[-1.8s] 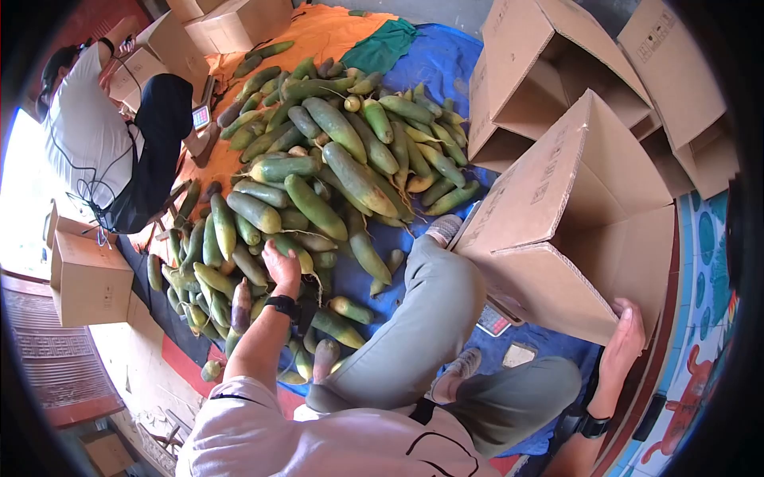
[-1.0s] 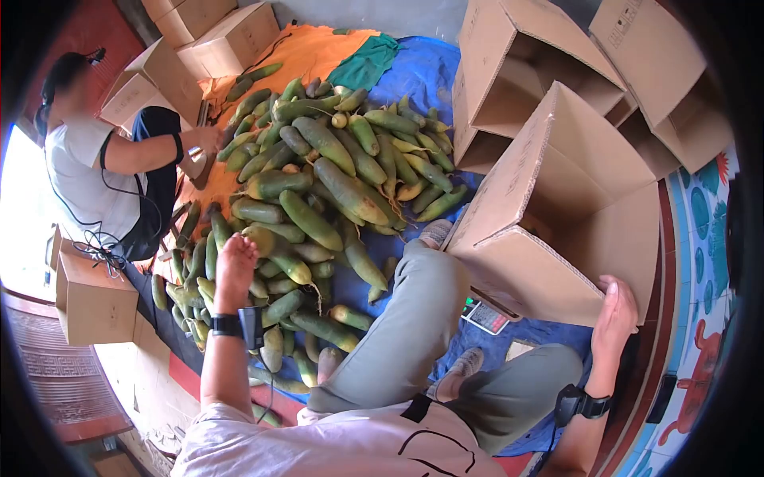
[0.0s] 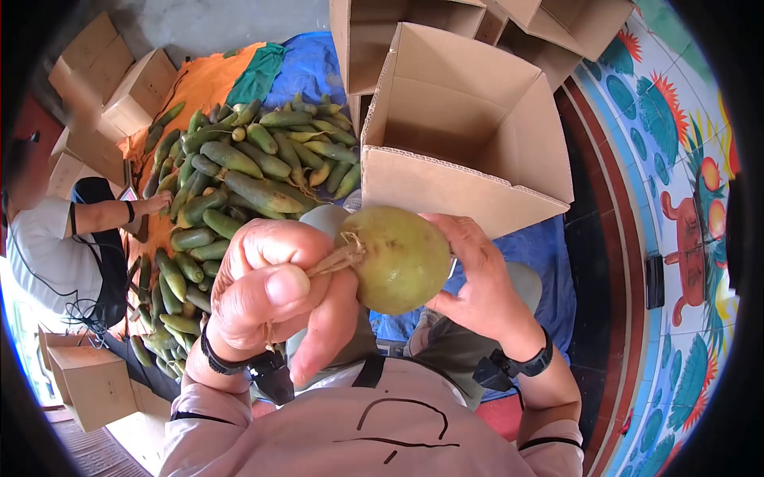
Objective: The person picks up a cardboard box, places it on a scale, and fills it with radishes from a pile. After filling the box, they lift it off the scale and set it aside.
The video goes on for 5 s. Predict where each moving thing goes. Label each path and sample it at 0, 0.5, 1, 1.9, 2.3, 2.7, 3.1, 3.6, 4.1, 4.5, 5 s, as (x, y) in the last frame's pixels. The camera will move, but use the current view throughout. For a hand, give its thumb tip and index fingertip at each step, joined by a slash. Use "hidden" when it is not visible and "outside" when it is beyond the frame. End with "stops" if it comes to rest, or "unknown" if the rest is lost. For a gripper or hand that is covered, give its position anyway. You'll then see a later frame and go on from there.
plump green radish with long root: (396, 259) (415, 227) (523, 138) hidden hidden hidden hidden hidden hidden hidden hidden
left hand: (285, 269)/(276, 324) (282, 220)/(293, 280) (394, 217)/(382, 155) (388, 219)/(382, 160) (270, 263)/(259, 244) (217, 309)/(211, 308) (212, 298)/(211, 299) (232, 271)/(228, 268) (246, 302)/(241, 295) (247, 323)/(237, 307) (251, 326)/(239, 312)
right hand: (419, 286)/(426, 215) (451, 278)/(474, 214) (555, 181)/(574, 142) (524, 177)/(523, 172) (542, 217)/(549, 191) (543, 242)/(548, 224) (544, 252)/(547, 236) (531, 257)/(535, 245) stops

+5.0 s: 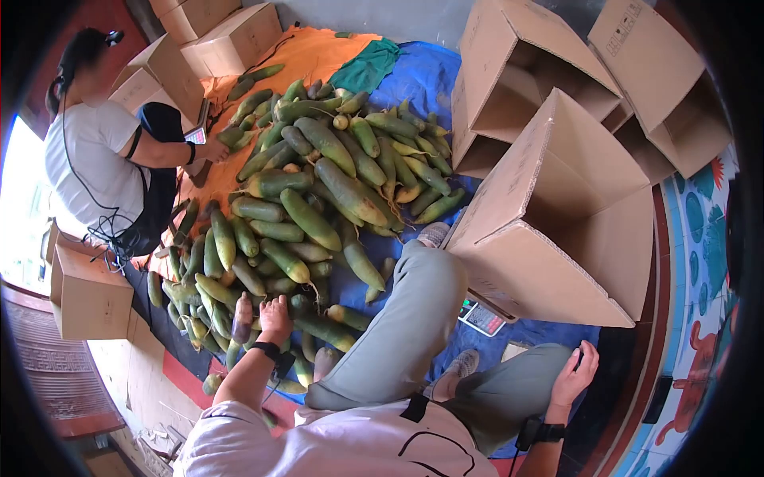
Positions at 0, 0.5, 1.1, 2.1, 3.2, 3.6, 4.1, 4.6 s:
dark green radish: hidden (371, 285) (561, 326) hidden hidden hidden hidden hidden
short green radish with pale tip: (350, 317) (350, 317) (350, 317) (350, 317) (350, 317) (350, 316) (340, 300) (435, 254)
left hand: (288, 318)/(282, 300) (372, 308)/(382, 262) (491, 347)/(537, 344) (298, 337)/(293, 330) (326, 319)/(326, 314) (323, 315)/(322, 314) (341, 298)/(346, 303) (348, 316)/(344, 331)
right hand: (578, 352)/(585, 343) (545, 372)/(563, 349) (564, 401)/(614, 360) (610, 288)/(609, 282) (590, 293)/(606, 280) (589, 293)/(605, 278) (588, 295)/(604, 283) (570, 332)/(600, 300)

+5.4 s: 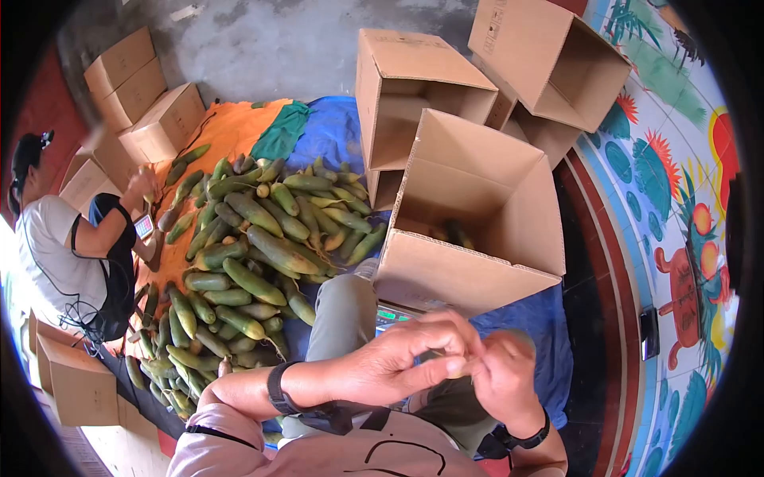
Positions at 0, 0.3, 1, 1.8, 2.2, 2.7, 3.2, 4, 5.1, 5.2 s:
short green radish with pale tip: (483, 284) (532, 288) (493, 244) hidden hidden hidden hidden hidden hidden hidden
left hand: (462, 367)/(455, 375) (385, 304)/(390, 289) (366, 303)/(366, 292) (366, 303)/(366, 297) (370, 302)/(371, 301) (234, 303)/(245, 308) (238, 372)/(229, 359) (266, 379)/(269, 385) (325, 345)/(318, 340) (330, 346)/(320, 339)
right hand: (463, 357)/(473, 357) (606, 279)/(593, 281) (533, 221)/(523, 223) (525, 329)/(525, 324) (524, 331)/(524, 324) (527, 330)/(528, 324) (525, 330)/(525, 323) (525, 328)/(526, 321) (532, 335)/(531, 331) (531, 335)/(530, 331)

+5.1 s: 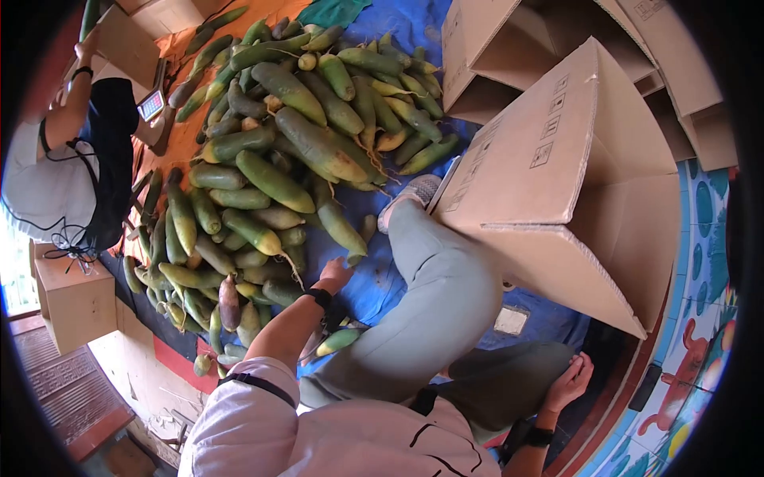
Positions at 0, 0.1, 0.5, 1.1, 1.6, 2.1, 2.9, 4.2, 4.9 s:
slim olive-green radish: (363, 237) (363, 237) (363, 237) (357, 265) (356, 259) (483, 430) (622, 242) hidden hidden
long green radish with yellow tip: (181, 218) (181, 218) (181, 218) (181, 218) (181, 218) (181, 218) (181, 218) (181, 213) (196, 260)
left hand: (352, 270)/(344, 259) (356, 271)/(346, 256) (361, 282)/(368, 260) (359, 290)/(361, 282) (337, 300)/(344, 289) (436, 470)/(473, 439) (288, 302)/(288, 298) (198, 231)/(187, 240) (210, 272)/(219, 284)
right hand: (582, 360)/(582, 354) (581, 360)/(582, 354) (579, 353)/(579, 348) (577, 355)/(578, 349) (578, 365)/(582, 359) (493, 446)/(529, 431) (655, 263)/(662, 253) (582, 354)/(584, 349) unknown

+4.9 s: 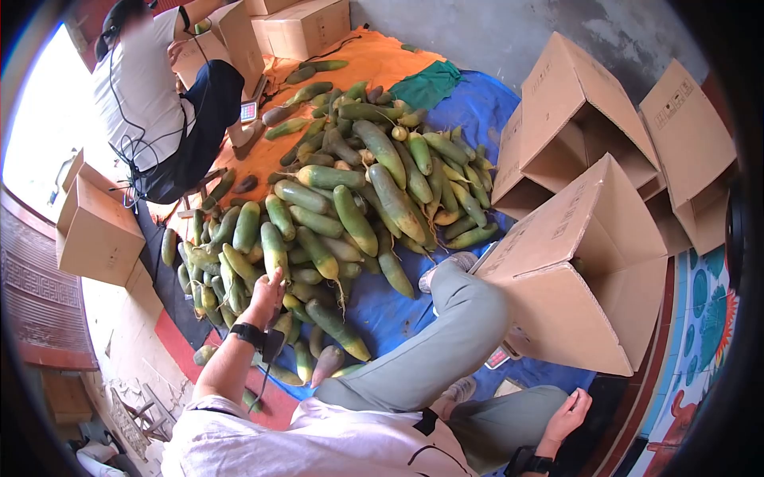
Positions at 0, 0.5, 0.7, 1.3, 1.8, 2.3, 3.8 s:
long green radish with yellow tip: (273, 250) (346, 248) (440, 287) (526, 427) (652, 353) (641, 323) hidden
left hand: (279, 266)/(280, 281) (323, 281)/(329, 296) (387, 342)/(392, 339) (472, 433)/(484, 413) (549, 328)/(583, 279) (532, 319)/(566, 280) (532, 303)/(565, 271)

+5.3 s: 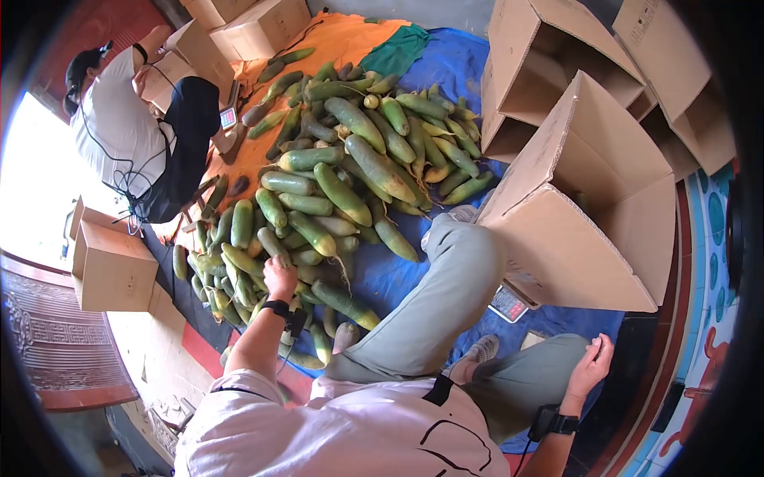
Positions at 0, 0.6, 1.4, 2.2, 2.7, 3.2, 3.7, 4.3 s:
slim yellowish-green radish: hidden hidden (366, 142) (577, 197) (577, 197) (577, 197) hidden hidden
left hand: (290, 266)/(279, 253) (292, 254)/(281, 241) (390, 177)/(390, 132) (537, 215)/(543, 168) (514, 221)/(511, 179) (507, 218)/(503, 177) (504, 214)/(512, 181) (507, 199)/(507, 172)

